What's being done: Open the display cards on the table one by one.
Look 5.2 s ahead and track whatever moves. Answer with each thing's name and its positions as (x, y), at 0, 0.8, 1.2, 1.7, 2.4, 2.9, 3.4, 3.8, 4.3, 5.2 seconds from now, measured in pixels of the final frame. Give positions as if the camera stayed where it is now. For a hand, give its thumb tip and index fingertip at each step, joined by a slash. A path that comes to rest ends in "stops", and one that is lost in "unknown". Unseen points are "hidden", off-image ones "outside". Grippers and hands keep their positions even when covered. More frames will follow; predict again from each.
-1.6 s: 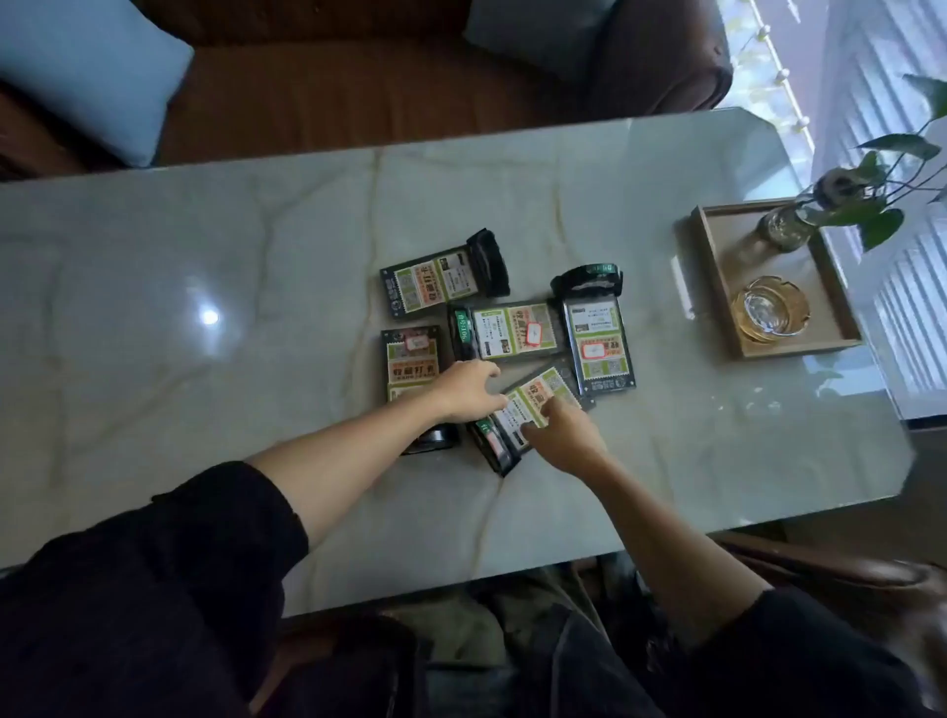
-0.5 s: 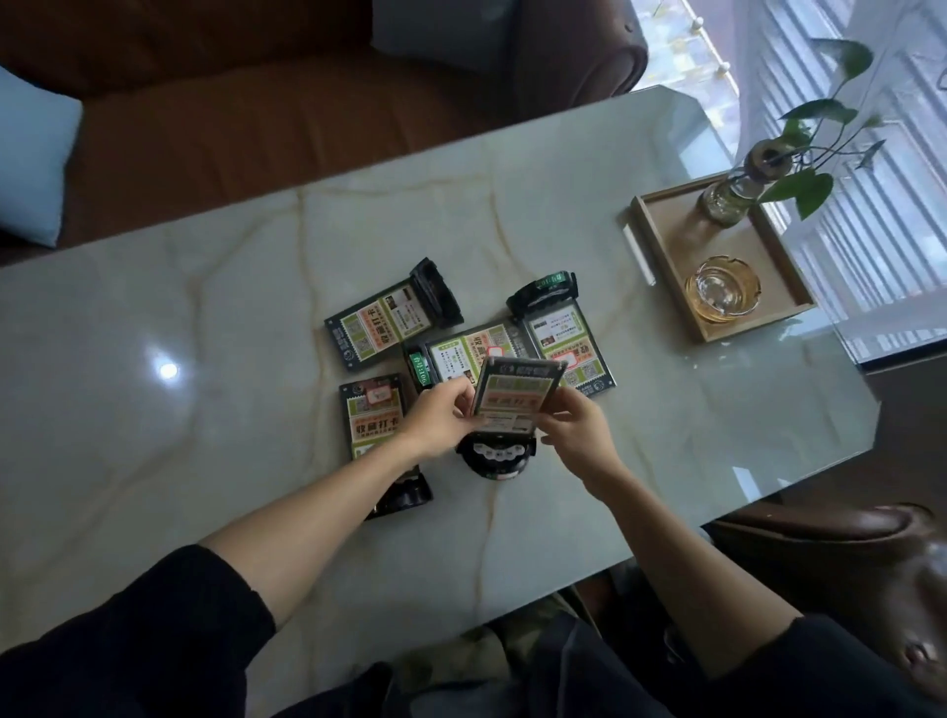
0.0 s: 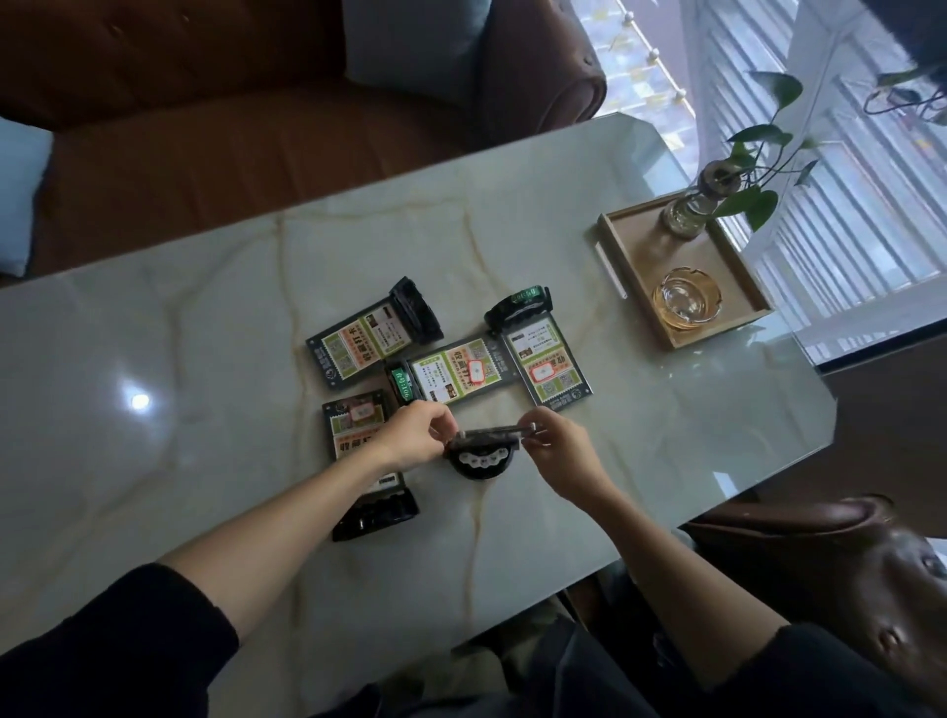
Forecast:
acrylic display card with black base: (540, 352) (543, 355) (571, 329) (593, 289) (572, 280) stops
acrylic display card with black base: (453, 372) (453, 372) (453, 372) (453, 372) (453, 372) (453, 372) (462, 376) (470, 341) (482, 294) (488, 294)
left hand: (446, 447)/(455, 439) (537, 353)/(528, 357) (544, 330)/(540, 334) (581, 271)/(583, 254) (560, 268)/(547, 276) (481, 343)/(468, 314) (454, 361)/(450, 347) (457, 322)/(455, 322) (462, 295)/(454, 301) (321, 373)/(322, 379)
right hand: (531, 443)/(520, 433) (567, 365)/(577, 362) (599, 323)/(603, 329) (591, 245)/(593, 243) (604, 267)/(604, 257) (520, 363)/(528, 349) (495, 385)/(502, 394) (499, 324)/(497, 327) (507, 275)/(504, 276) (365, 323)/(365, 317)

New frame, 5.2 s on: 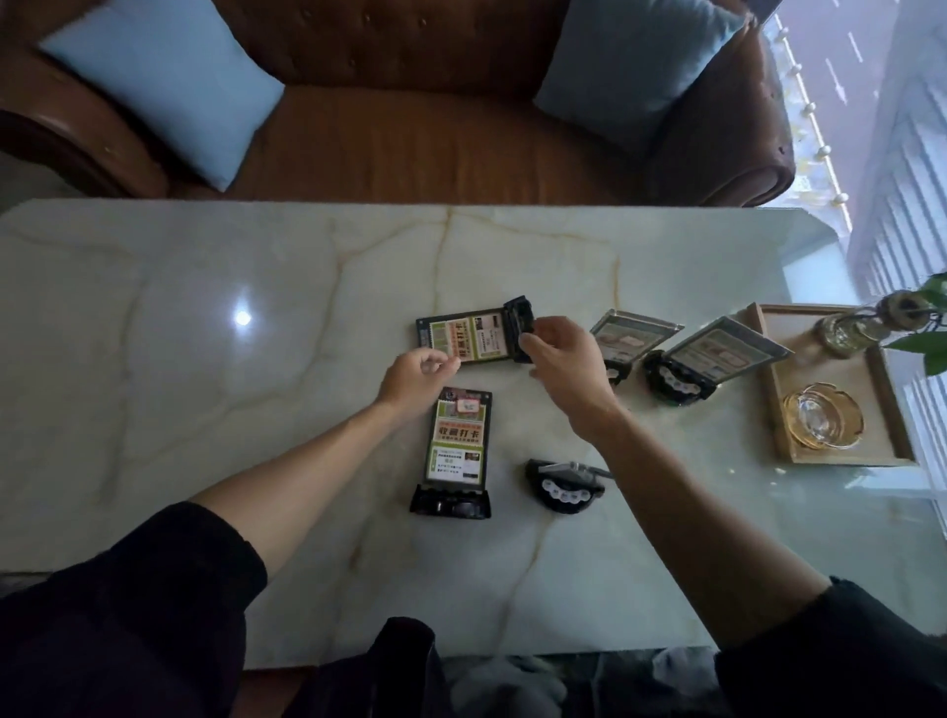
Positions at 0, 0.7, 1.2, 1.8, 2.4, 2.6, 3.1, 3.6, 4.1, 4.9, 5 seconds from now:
acrylic display card with black base: (459, 447) (455, 447) (438, 403) (440, 420) (440, 429) stops
acrylic display card with black base: (472, 335) (472, 335) (472, 335) (472, 335) (472, 339) (472, 339) (479, 346) (481, 332) (494, 342) (499, 355) (499, 355)
left hand: (458, 361)/(452, 367) (434, 433)/(433, 452) (408, 394)/(403, 395) (408, 422)/(401, 420) (432, 337)/(424, 340) (438, 336)/(426, 345) (449, 348)/(436, 360) (447, 319)/(431, 308) (483, 332)/(476, 318) (631, 324)/(621, 280) (653, 332)/(642, 285)
right hand: (524, 335)/(522, 329) (468, 458)/(488, 441) (458, 397)/(454, 388) (488, 413)/(463, 412) (487, 337)/(479, 291) (478, 351)/(468, 291) (490, 343)/(482, 314) (496, 323)/(495, 311) (518, 343)/(517, 342) (693, 328)/(706, 288) (715, 336)/(741, 284)

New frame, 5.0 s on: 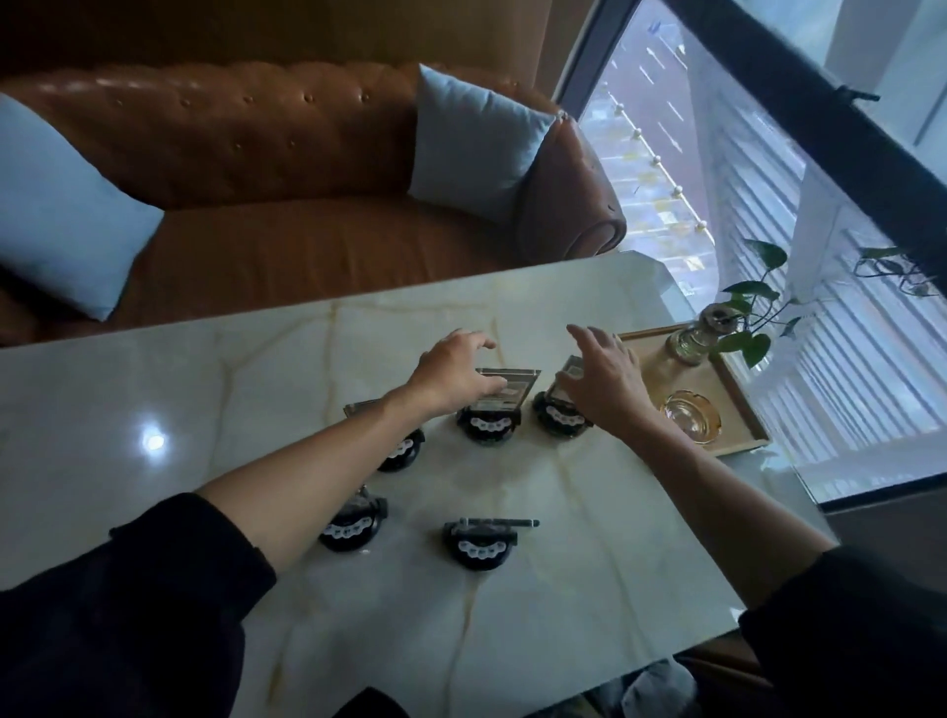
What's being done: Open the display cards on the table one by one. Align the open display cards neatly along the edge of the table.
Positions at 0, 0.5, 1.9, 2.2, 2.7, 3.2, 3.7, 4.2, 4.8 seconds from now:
acrylic display card with black base: (573, 397) (588, 390) (643, 219) (638, 233) (631, 250) stops
left hand: (506, 383)/(493, 344) (579, 376)/(579, 347) (657, 192)/(646, 194) (650, 211)/(639, 212) (642, 228)/(632, 229) (640, 222)/(635, 223) (632, 225)/(623, 219) (545, 282)/(532, 279) (503, 404)/(481, 376)
right hand: (562, 375)/(572, 328) (622, 378)/(605, 373) (694, 184)/(695, 190) (684, 200)/(678, 201) (671, 218)/(665, 219) (675, 214)/(669, 218) (680, 203)/(680, 194) (590, 280)/(580, 251) (527, 381)/(512, 373)

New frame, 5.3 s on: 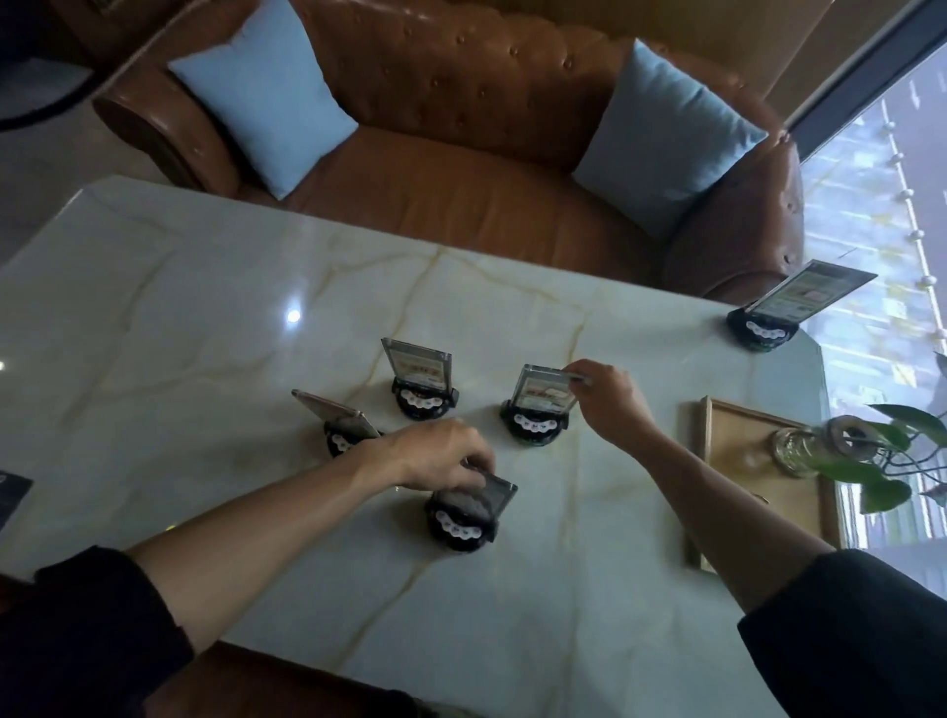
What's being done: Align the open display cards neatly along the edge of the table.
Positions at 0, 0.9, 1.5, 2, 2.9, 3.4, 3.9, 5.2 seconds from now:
acrylic display card with black base: (468, 500) (616, 291) (637, 271) (640, 267) stops
acrylic display card with black base: (542, 400) (703, 290) (703, 286) (707, 286) (714, 282) stops
acrylic display card with black base: (339, 419) (339, 419) (339, 419) (339, 419) (339, 419) (356, 424) (393, 368) (504, 241)
acrylic display card with black base: (420, 376) (420, 376) (420, 376) (420, 376) (420, 376) (423, 368) (496, 293) (572, 254)
left hand: (487, 477)/(491, 472) (650, 247)/(653, 252) (668, 230)/(670, 233) (649, 232)/(649, 218) (380, 355)/(374, 335) (356, 395)/(353, 394) (403, 333)/(403, 321) (516, 218)/(513, 200)
right hand: (581, 382)/(564, 378) (760, 256)/(739, 248) (761, 251)/(741, 247) (760, 261)/(750, 246) (436, 344)/(444, 308) (441, 352)/(432, 356) (517, 275)/(512, 277) (600, 234)/(595, 224)

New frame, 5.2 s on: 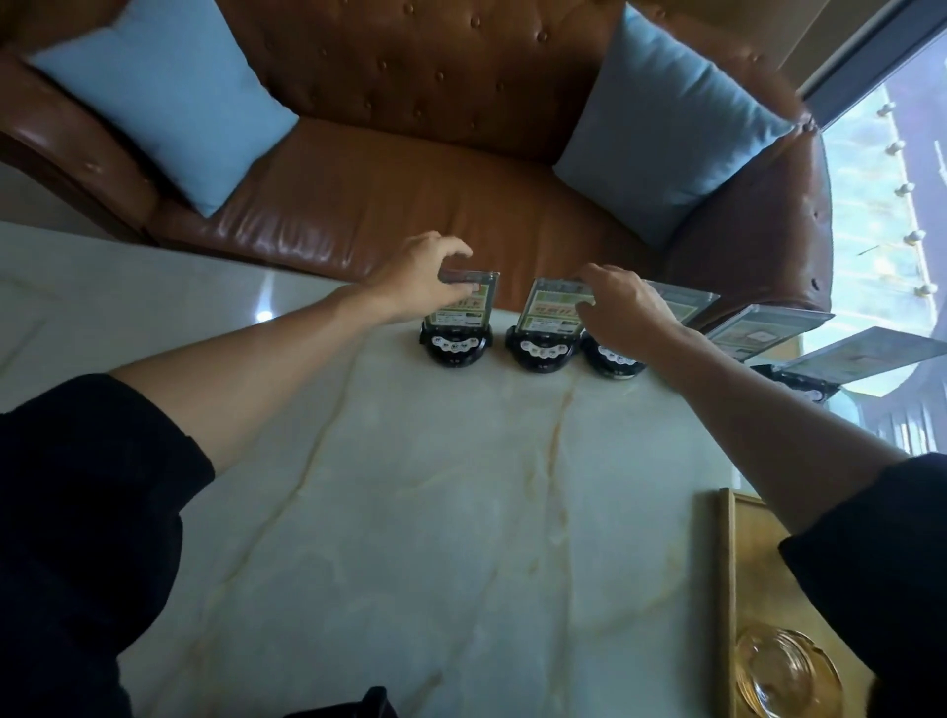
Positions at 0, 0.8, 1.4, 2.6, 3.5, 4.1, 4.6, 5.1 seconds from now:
acrylic display card with black base: (654, 315) (654, 315) (654, 315) (654, 315) (656, 327) (696, 323) (701, 323) (685, 319)
acrylic display card with black base: (846, 363) (846, 363) (801, 361) (828, 356) (865, 352) stops
acrylic display card with black base: (752, 333) (752, 333) (742, 345) (776, 342) (772, 342) (773, 341) (775, 341) (788, 331)
acrylic display card with black base: (460, 312) (493, 311) stops
acrylic display card with black base: (552, 320) (582, 316) stops
left hand: (472, 287)/(469, 257) (748, 305)/(743, 262) (794, 331)/(799, 294) (803, 320)/(812, 319) (686, 304)/(694, 296) (720, 296)/(728, 299) (721, 303)/(721, 275) (602, 292)/(599, 252)
right hand: (588, 299)/(581, 281) (853, 299)/(874, 231) (927, 357)/(882, 321) (930, 342)/(890, 324) (814, 317)/(794, 305) (824, 318)/(802, 312) (803, 318)/(796, 294) (695, 276)/(691, 262)

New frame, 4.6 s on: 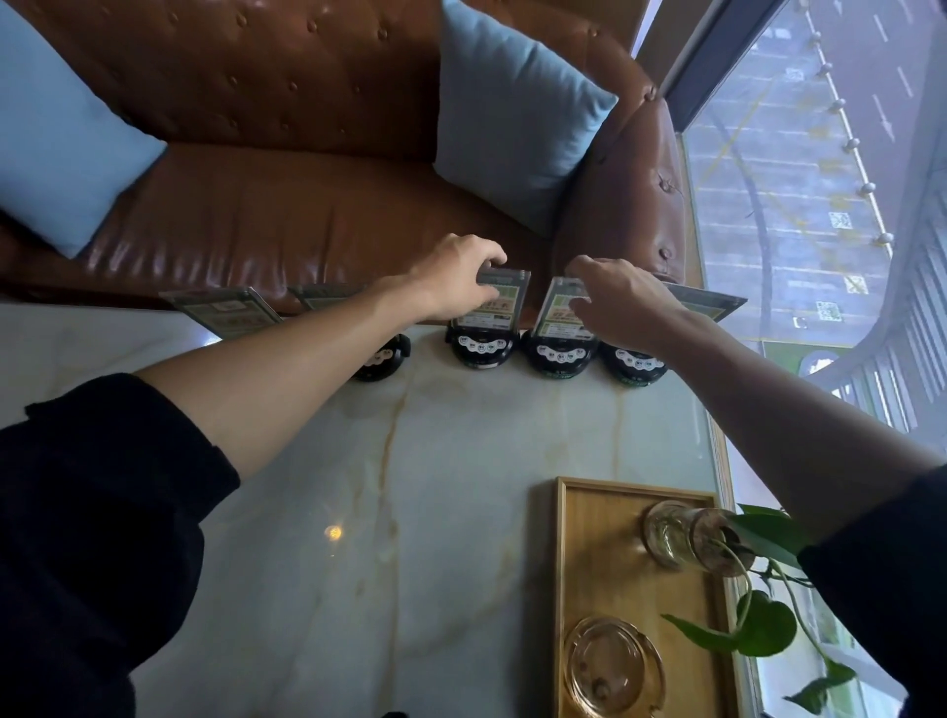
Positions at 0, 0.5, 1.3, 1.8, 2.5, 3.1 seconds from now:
acrylic display card with black base: (488, 312) (466, 310) stops
acrylic display card with black base: (232, 314) (232, 314) (232, 314) (232, 314) (214, 324) (265, 304)
acrylic display card with black base: (352, 320) (352, 320) (363, 308) (369, 309) (345, 311) (345, 311)
left hand: (492, 290)/(497, 261) (356, 295)/(357, 253) (341, 276)/(359, 272) (326, 285)/(334, 252) (184, 298)/(193, 297) (245, 272)/(255, 273)
right hand: (582, 295)/(578, 271) (430, 268)/(438, 253) (393, 276)/(393, 273) (389, 276)/(394, 267) (248, 278)/(244, 287) (311, 266)/(306, 265)

